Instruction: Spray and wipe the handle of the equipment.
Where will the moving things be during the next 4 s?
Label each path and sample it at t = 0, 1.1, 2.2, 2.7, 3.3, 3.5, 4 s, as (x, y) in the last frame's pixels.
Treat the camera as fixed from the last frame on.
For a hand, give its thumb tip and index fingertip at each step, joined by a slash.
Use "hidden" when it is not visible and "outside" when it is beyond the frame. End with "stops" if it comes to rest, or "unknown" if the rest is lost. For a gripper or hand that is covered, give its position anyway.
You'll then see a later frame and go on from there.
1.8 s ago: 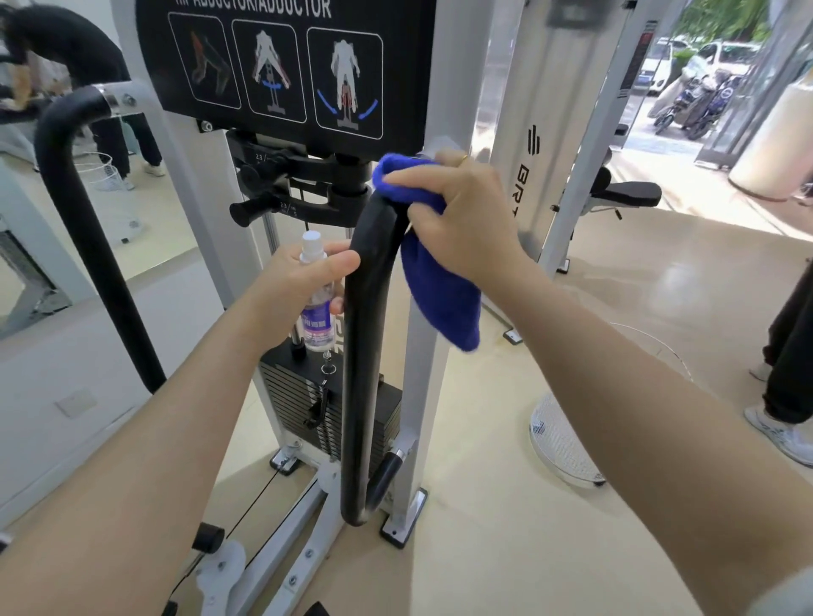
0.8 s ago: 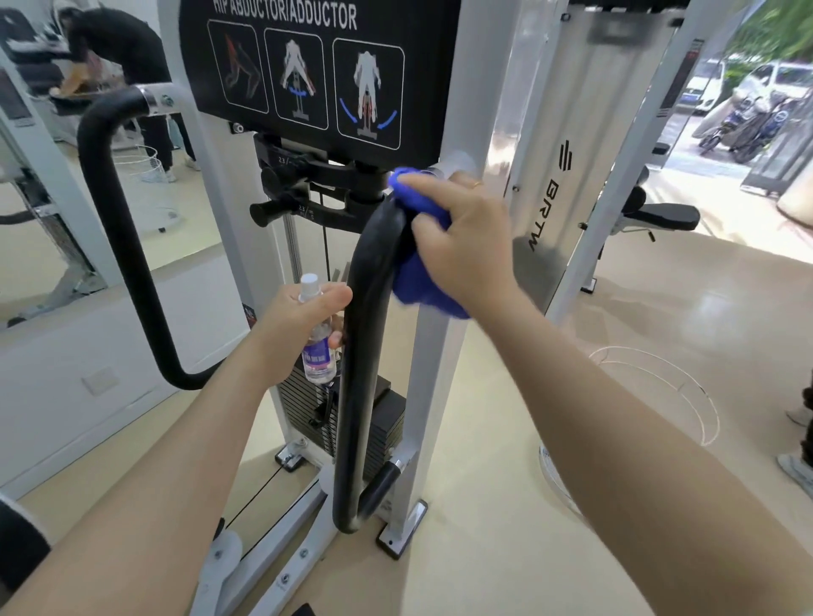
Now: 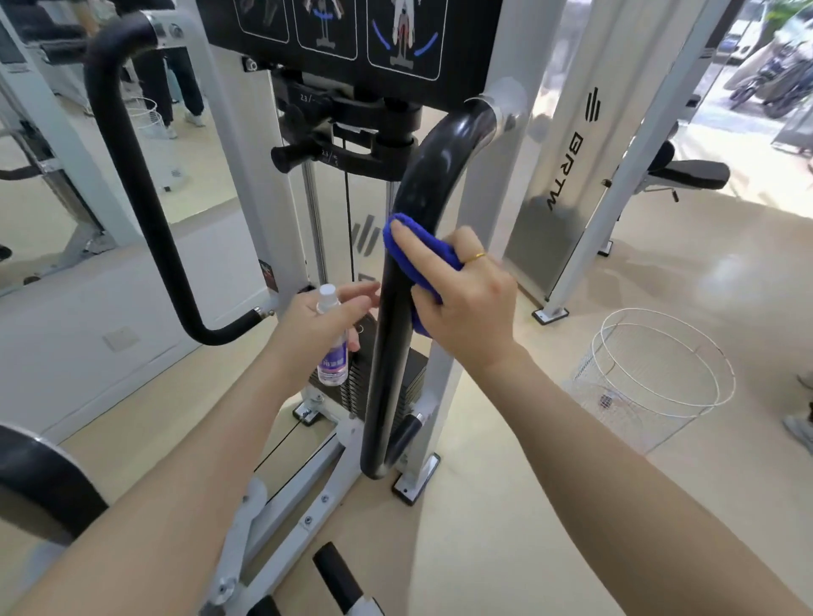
blue cleaning cloth: (406, 258) (396, 463) (332, 478) (389, 457) (345, 339) (346, 315) (344, 258)
small spray bottle with purple label: (333, 345) (335, 420) (288, 428) (249, 447) (268, 413) (276, 392) (309, 356)
left hand: (364, 297)/(378, 283) (365, 395)/(371, 382) (321, 393)/(331, 388) (284, 413)/(294, 409) (300, 396)/(307, 397) (305, 363)/(314, 371) (332, 314)/(333, 321)
right hand: (425, 254)/(398, 213) (392, 402)/(378, 406) (341, 463)/(344, 464) (341, 459)/(333, 445) (344, 375)/(342, 361) (345, 358)/(345, 342) (333, 283)/(346, 299)

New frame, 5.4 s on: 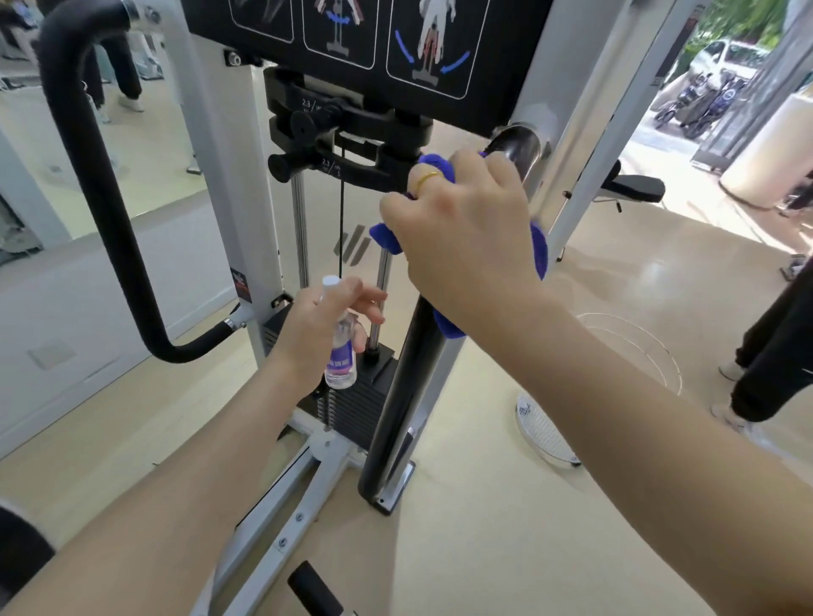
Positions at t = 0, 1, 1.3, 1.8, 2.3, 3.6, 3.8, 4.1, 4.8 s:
blue cleaning cloth: (438, 171) (308, 513) (270, 426) (259, 385) (251, 377) (201, 385) (269, 339) (239, 364) (192, 387)
small spray bottle with purple label: (338, 343) (228, 513) (204, 459) hidden hidden (151, 351) (149, 351) (148, 349) (129, 354)
left hand: (362, 278)/(383, 299) (239, 429)/(253, 480) (212, 394)/(228, 436) (218, 340)/(226, 365) (205, 340)/(215, 358) (168, 339)/(154, 329) (169, 340)/(154, 326) (169, 339)/(155, 324) (155, 347)/(145, 327)
right hand: (442, 214)/(428, 230) (289, 462)/(287, 447) (290, 363)/(281, 368) (265, 352)/(259, 356) (253, 347)/(251, 349) (197, 347)/(186, 342) (225, 329)/(215, 325) (232, 329)/(217, 318) (203, 358)/(197, 361)

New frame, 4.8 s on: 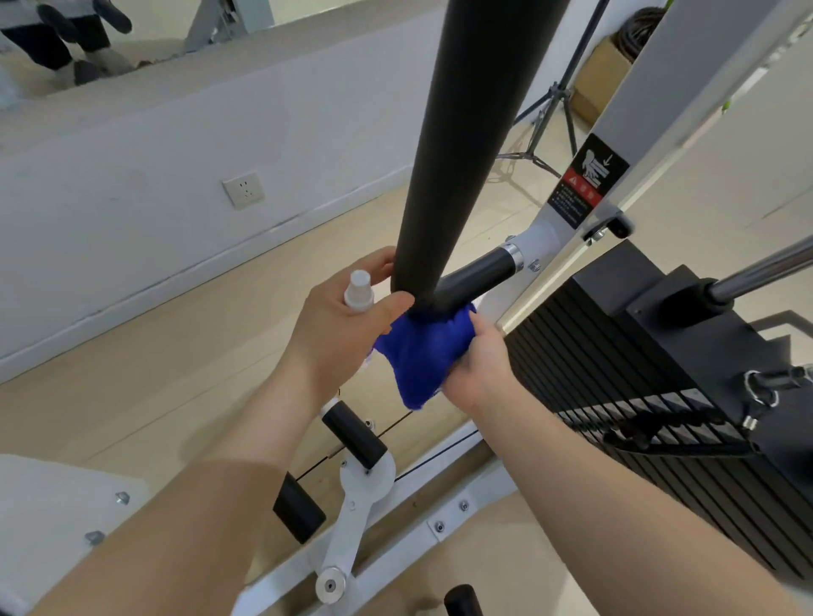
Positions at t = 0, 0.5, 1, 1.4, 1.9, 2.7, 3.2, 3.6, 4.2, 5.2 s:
blue cleaning cloth: (423, 352) (430, 356) (415, 350) (407, 345) (468, 286) (392, 344) (306, 299) (370, 287) (412, 159) (447, 306)
small spray bottle with purple label: (360, 296) (361, 290) (361, 295) (306, 318) (328, 311) (335, 292) (251, 309) (233, 375) (277, 358) (394, 290)
left hand: (405, 289)/(405, 243) (412, 284)/(409, 238) (409, 285)/(412, 251) (338, 306)/(340, 287) (365, 302)/(363, 264) (354, 281)/(355, 244) (272, 316)/(283, 322) (261, 364)/(274, 354) (314, 352)/(324, 324) (440, 291)/(414, 236)
right hand: (454, 308)/(436, 303) (451, 316)/(456, 296) (434, 318)/(434, 270) (438, 316)/(448, 288) (484, 281)/(469, 242) (400, 334)/(402, 326) (334, 318)/(300, 285) (421, 328)/(381, 311) (453, 227)/(400, 186) (455, 299)/(441, 261)

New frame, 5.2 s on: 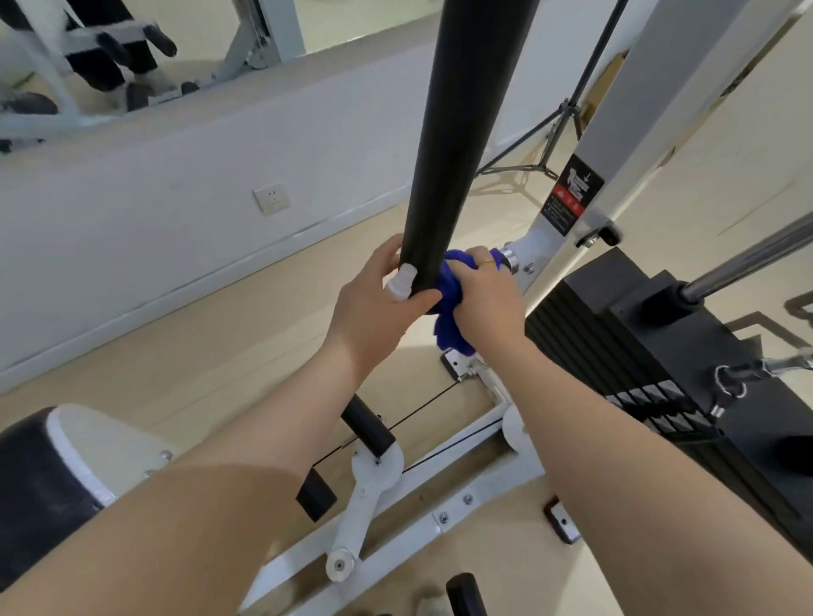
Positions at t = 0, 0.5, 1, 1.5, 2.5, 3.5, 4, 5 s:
blue cleaning cloth: (448, 302) (486, 265) (437, 324) (441, 279) (504, 102) outside outside (489, 185)
small spray bottle with purple label: (400, 285) (395, 281) (393, 288) (355, 330) (346, 256) outside stops
left hand: (438, 285)/(418, 240) (426, 282)/(415, 261) (421, 284)/(390, 249) (378, 87)/(404, 225) outside/(402, 114) outside outside outside
right hand: (456, 297)/(444, 264) (507, 282)/(489, 239) (432, 294)/(439, 300) (471, 229)/(450, 228) (595, 27)/outside unknown

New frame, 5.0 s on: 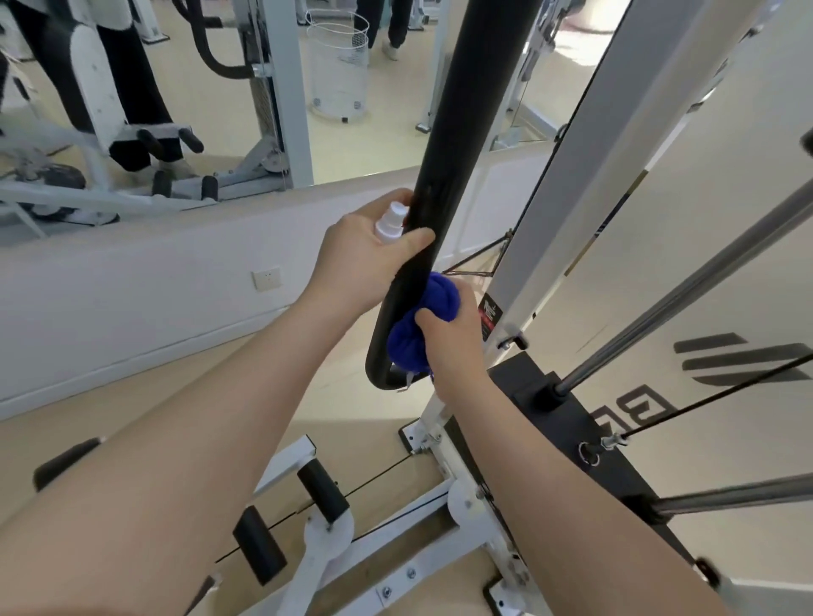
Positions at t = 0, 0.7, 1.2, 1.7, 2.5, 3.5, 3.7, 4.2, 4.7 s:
blue cleaning cloth: (417, 324) (465, 187) (424, 153) (401, 205) (411, 209) (465, 153) (536, 84) (612, 97) outside
small spray bottle with purple label: (390, 225) (327, 285) (326, 300) (322, 293) (307, 324) (370, 163) (371, 43) (430, 44) (413, 77)
left hand: (427, 225)/(431, 196) (339, 286)/(347, 300) (349, 272)/(361, 270) (346, 263)/(359, 257) (332, 230)/(338, 301) (413, 2)/(404, 134) outside outside outside
right hand: (415, 316)/(429, 277) (449, 223)/(434, 182) (441, 187)/(410, 149) (401, 232)/(388, 208) (427, 256)/(406, 209) (487, 106)/(506, 37) outside outside outside

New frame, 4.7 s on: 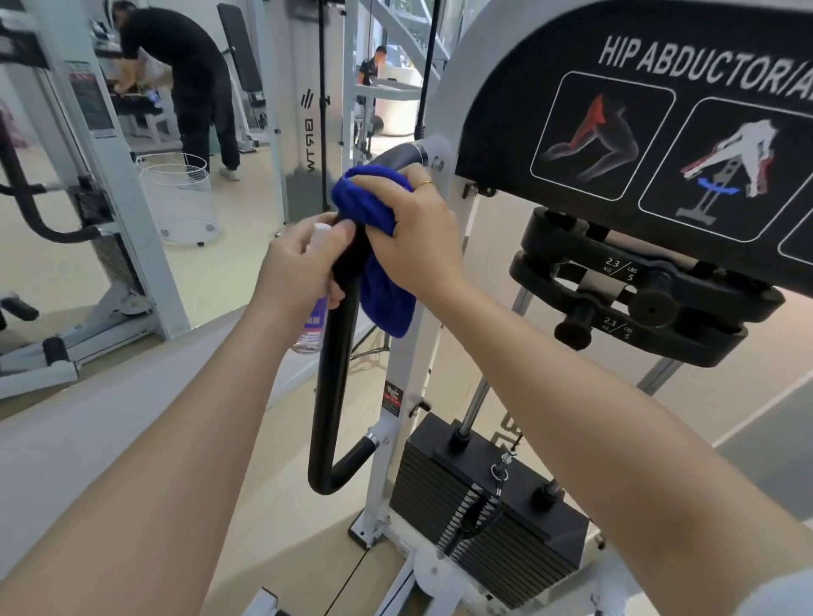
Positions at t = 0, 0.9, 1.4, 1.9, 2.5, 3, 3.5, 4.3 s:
blue cleaning cloth: (377, 254) (408, 231) (396, 237) (430, 230) (355, 310) (340, 374) (342, 370) (344, 510)
small spray bottle with purple label: (313, 305) (315, 282) (312, 278) (311, 273) (309, 350) (291, 417) (301, 445) (297, 513)
left hand: (348, 219)/(351, 223) (346, 256)/(339, 201) (345, 253)/(336, 200) (343, 251)/(334, 202) (321, 305)/(319, 266) (301, 383)/(304, 344) (321, 399)/(319, 380) (312, 480)/(307, 454)
right hand: (361, 216)/(351, 175) (409, 183)/(399, 136) (385, 207)/(374, 160) (422, 180)/(413, 129) (356, 312)/(328, 268) (337, 394)/(318, 353) (361, 337)/(349, 320) (338, 486)/(324, 468)

